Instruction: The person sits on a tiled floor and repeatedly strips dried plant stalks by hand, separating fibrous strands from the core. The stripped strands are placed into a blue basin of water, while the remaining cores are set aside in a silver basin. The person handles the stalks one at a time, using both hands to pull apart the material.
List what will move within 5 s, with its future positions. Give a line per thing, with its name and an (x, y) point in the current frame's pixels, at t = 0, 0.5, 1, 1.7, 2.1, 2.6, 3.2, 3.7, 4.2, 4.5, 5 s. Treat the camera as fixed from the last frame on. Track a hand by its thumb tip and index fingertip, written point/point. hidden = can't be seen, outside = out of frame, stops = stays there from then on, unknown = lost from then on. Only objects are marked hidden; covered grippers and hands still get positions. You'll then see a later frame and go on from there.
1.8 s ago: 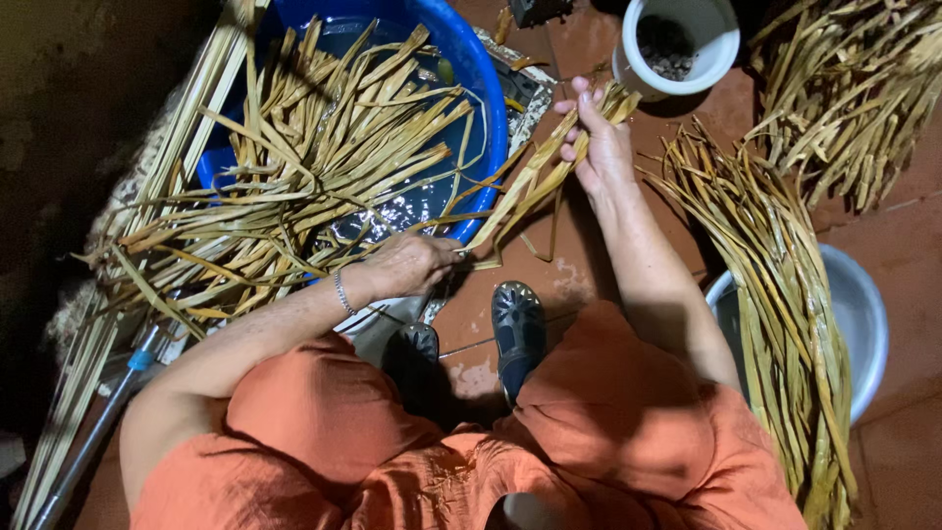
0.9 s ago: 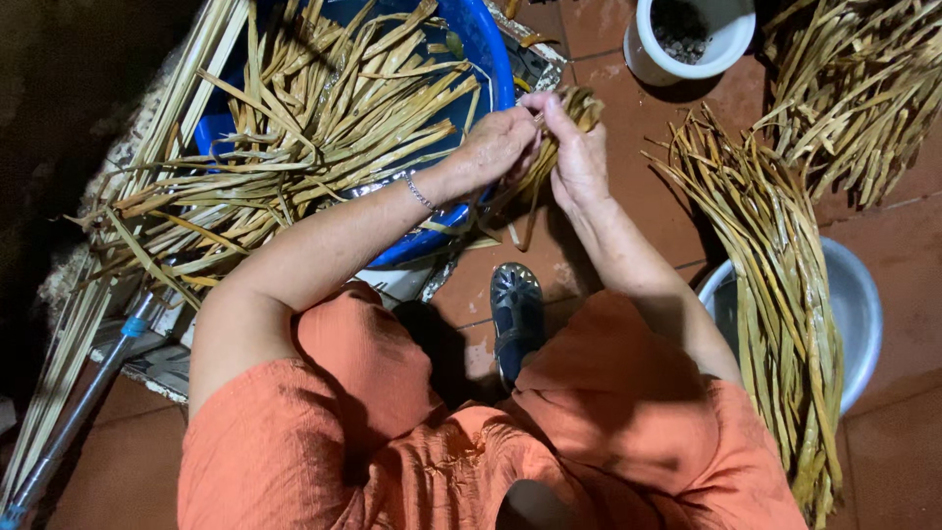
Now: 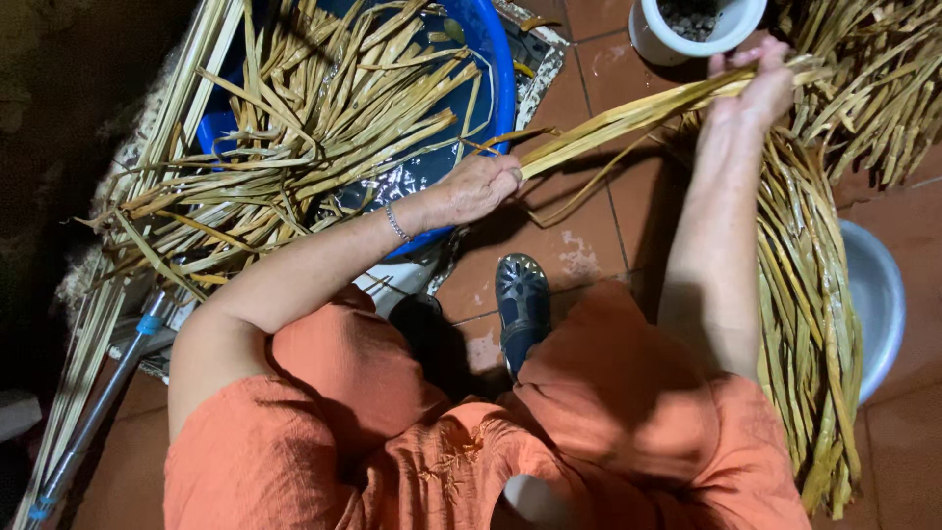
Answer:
bundle of dried stalks: (648, 113) (653, 122) (658, 121) (543, 194) (532, 196) (529, 181) (522, 178) (588, 97) (642, 93) (642, 120) (644, 167)
single dried stalk: hidden hidden hidden hidden (441, 168) (503, 126) (506, 126) (562, 114) (588, 131) (570, 155) hidden
left hand: (515, 173)/(512, 185) (495, 192)/(492, 201) (420, 213)/(416, 217) (406, 186)/(395, 178) (443, 136)/(456, 111) (484, 155)/(482, 154) (509, 133)/(518, 147) (505, 154)/(504, 160) (449, 198)/(444, 199) (398, 228)/(405, 225) (449, 184)/(447, 185)
right hand: (788, 50)/(766, 41) (825, 64)/(811, 58) (862, 55)/(834, 57) (559, 130)/(553, 122) (518, 133)/(514, 124) (529, 112)/(526, 105) (520, 102)/(510, 102) (691, 7)/(671, 13) (811, 38)/(793, 34) (835, 41)/(819, 41) (831, 80)/(810, 103)

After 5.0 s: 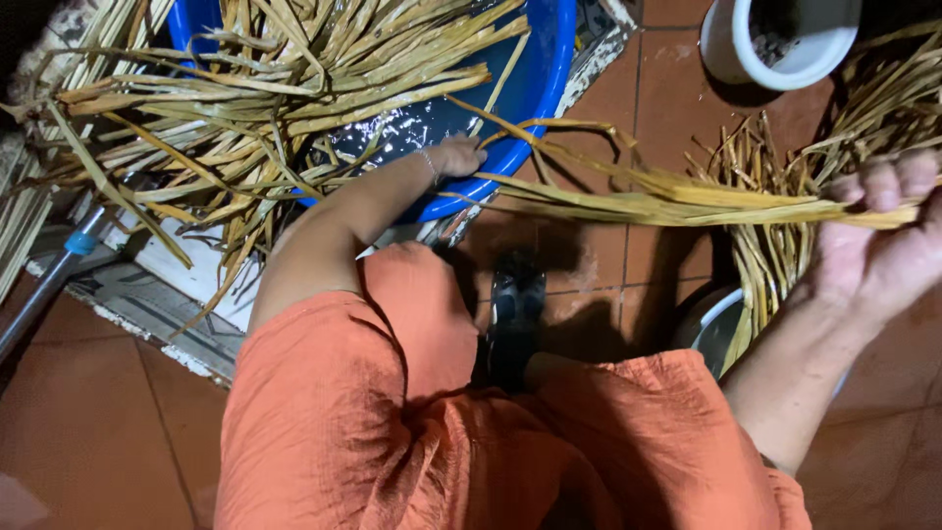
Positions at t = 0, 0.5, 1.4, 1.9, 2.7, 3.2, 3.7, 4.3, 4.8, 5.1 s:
bundle of dried stalks: (706, 203) (660, 196) (616, 191) (596, 195) (697, 175) (655, 144) (603, 166) (654, 169) (651, 141) (624, 159)
single dried stalk: hidden (395, 45) (593, 156) (619, 131) (683, 159) hidden hidden hidden hidden hidden
single dried stalk: hidden hidden hidden hidden hidden outside outside (607, 112) (599, 87) (577, 74)
left hand: (480, 130)/(477, 129) outside (587, 140)/(591, 121) (598, 142)/(588, 168) (516, 159)/(509, 162) (406, 39)/outside (466, 20)/(472, 8) (557, 126)/(563, 91) (549, 96)/(590, 70) (552, 56)/(578, 37)
right hand: (938, 197)/(908, 213) (788, 111)/(767, 107) (674, 110)/(670, 104) (672, 100)/(656, 106) (575, 430)/(576, 403) (775, 112)/(730, 110) (664, 92)/(646, 94) (747, 85)/(717, 86) (654, 124)/(667, 76) (620, 140)/(623, 139)

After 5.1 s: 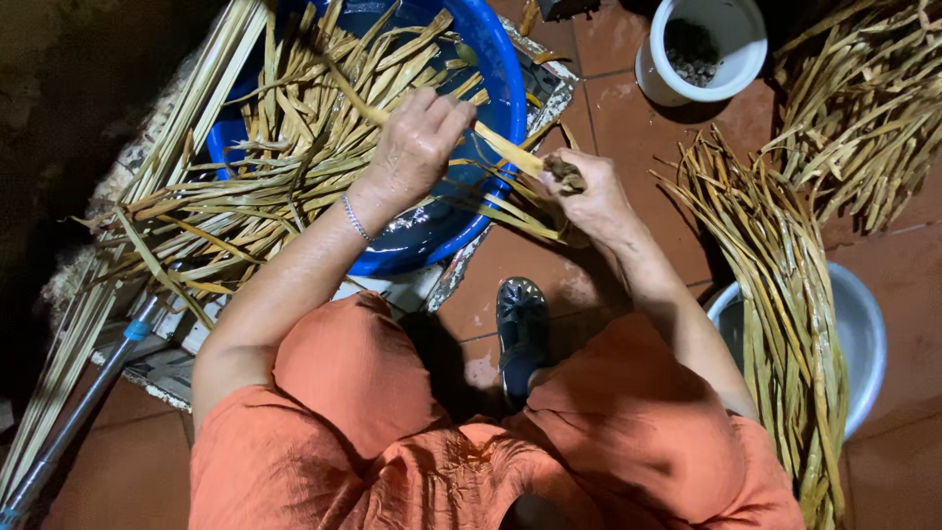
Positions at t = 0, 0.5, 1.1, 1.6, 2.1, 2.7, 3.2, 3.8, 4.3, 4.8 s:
bundle of dried stalks: (556, 188) (554, 189) (559, 190) (560, 187) (556, 196) (545, 196) (549, 199) (543, 192) (586, 138) (637, 133)
single dried stalk: (486, 135) (479, 139) (492, 164) (505, 175) (516, 189) (517, 185) (531, 170) (536, 158) (574, 147) (616, 156)
left hand: (458, 129)/(471, 110) (464, 142)/(466, 120) (484, 162)/(483, 172) (491, 183)/(486, 177) (509, 203)/(525, 169) (513, 185)/(510, 176) (511, 183)/(521, 159) (546, 144)/(542, 171) (543, 168)/(539, 193) (514, 196)/(506, 217)
right hand: (546, 174)/(549, 172) (530, 186)/(526, 160) (538, 168)/(540, 162) (533, 175)/(535, 169) (531, 178)/(535, 169) (515, 185)/(524, 169) (574, 125)/(559, 120) (561, 115)/(539, 119) (641, 69)/(626, 75) (758, 90)/(755, 92)

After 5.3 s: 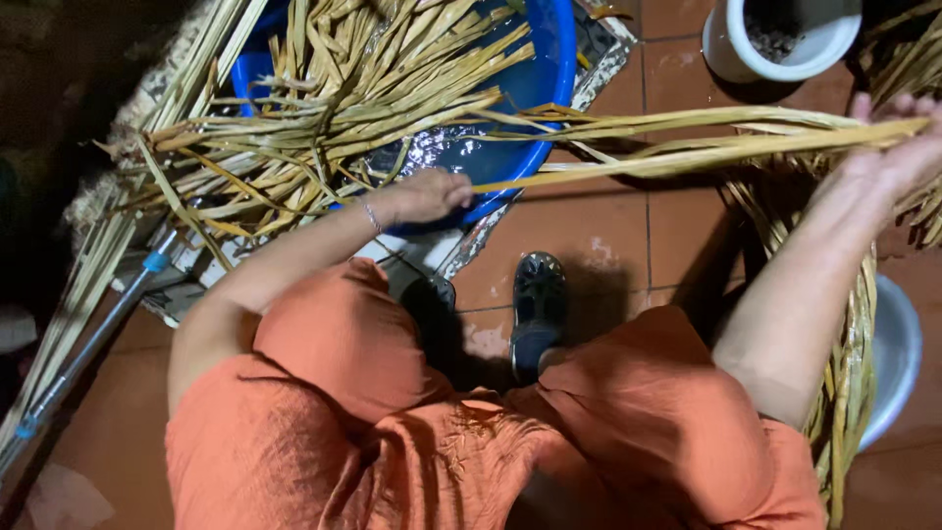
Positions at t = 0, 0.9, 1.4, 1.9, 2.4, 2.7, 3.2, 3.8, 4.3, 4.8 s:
bundle of dried stalks: (706, 132) (599, 165) (594, 181) (602, 150) (675, 129) (716, 141) (663, 140) (677, 136) (676, 120) (670, 121)
single dried stalk: hidden hidden (469, 76) (541, 30) (646, 84) (630, 38) outside (563, 30) (602, 68) (603, 78)
left hand: (470, 193)/(465, 202) (419, 166)/(425, 149) (418, 136)/(416, 117) (462, 104)/(491, 63) (564, 123)/(581, 96) (595, 49)/(594, 34) outside (562, 39)/(559, 21) (574, 57)/(569, 76) (586, 78)/(584, 60)
right hand: outside/(934, 103) (659, 92)/(641, 95) (622, 107)/(608, 111) (644, 79)/(623, 64) (759, 56)/(758, 28) (802, 53)/outside (682, 79)/(680, 26) (638, 88)/(635, 68) (655, 87)/(662, 68) (638, 97)/(644, 82)

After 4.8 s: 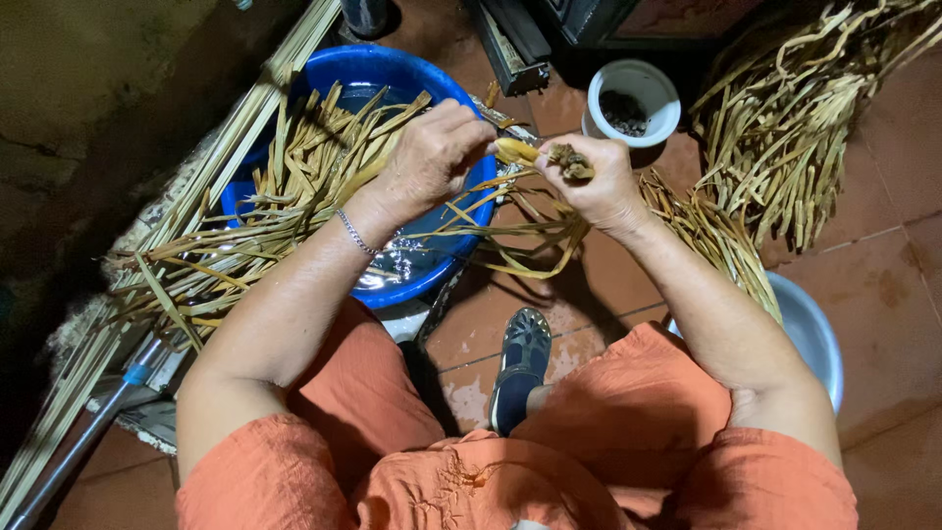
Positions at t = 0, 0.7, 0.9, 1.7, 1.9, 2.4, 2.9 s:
bundle of dried stalks: (570, 174) (557, 171) (558, 171) (567, 179) (565, 174) (560, 172) (546, 118)
single dried stalk: (509, 149) (523, 158) (526, 159) (524, 103) (549, 118) (545, 121) (551, 82)
left hand: (495, 149)/(490, 136) (522, 168)/(533, 144) (525, 166)/(532, 145) (503, 119)/(508, 100) (531, 148)/(534, 127) (530, 142)/(541, 147) (554, 111)/(547, 134)
right hand: (541, 160)/(543, 149) (537, 166)/(543, 141) (536, 161)/(540, 141) (588, 78)/(571, 88) (581, 83)/(566, 72) (570, 83)/(559, 76) (576, 18)/(550, 26)

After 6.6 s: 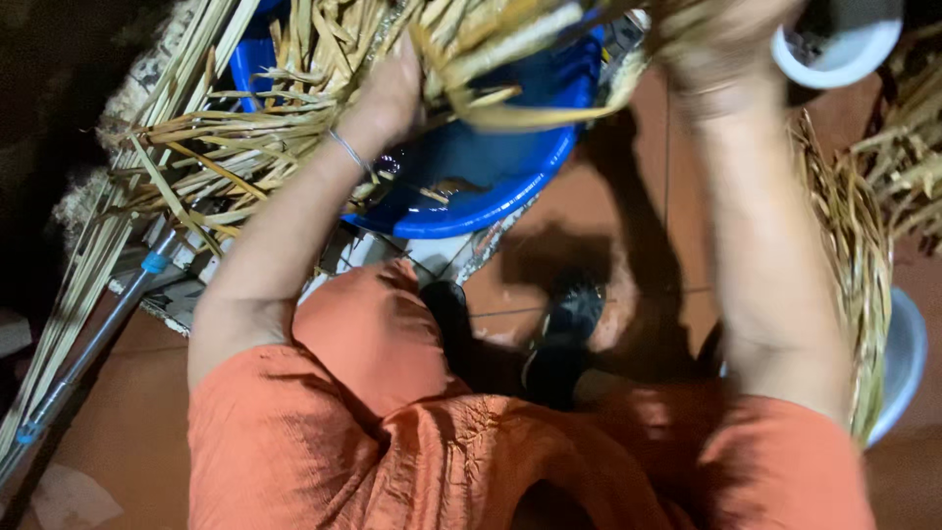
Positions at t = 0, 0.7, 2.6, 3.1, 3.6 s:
bundle of dried stalks: (515, 44) (439, 132) outside (851, 369) (851, 338)
left hand: (418, 107)/(402, 29) (403, 206)/(408, 188) outside (699, 101)/(709, 71) (628, 54)/(642, 20)
right hand: outside (477, 180)/(480, 175) unknown

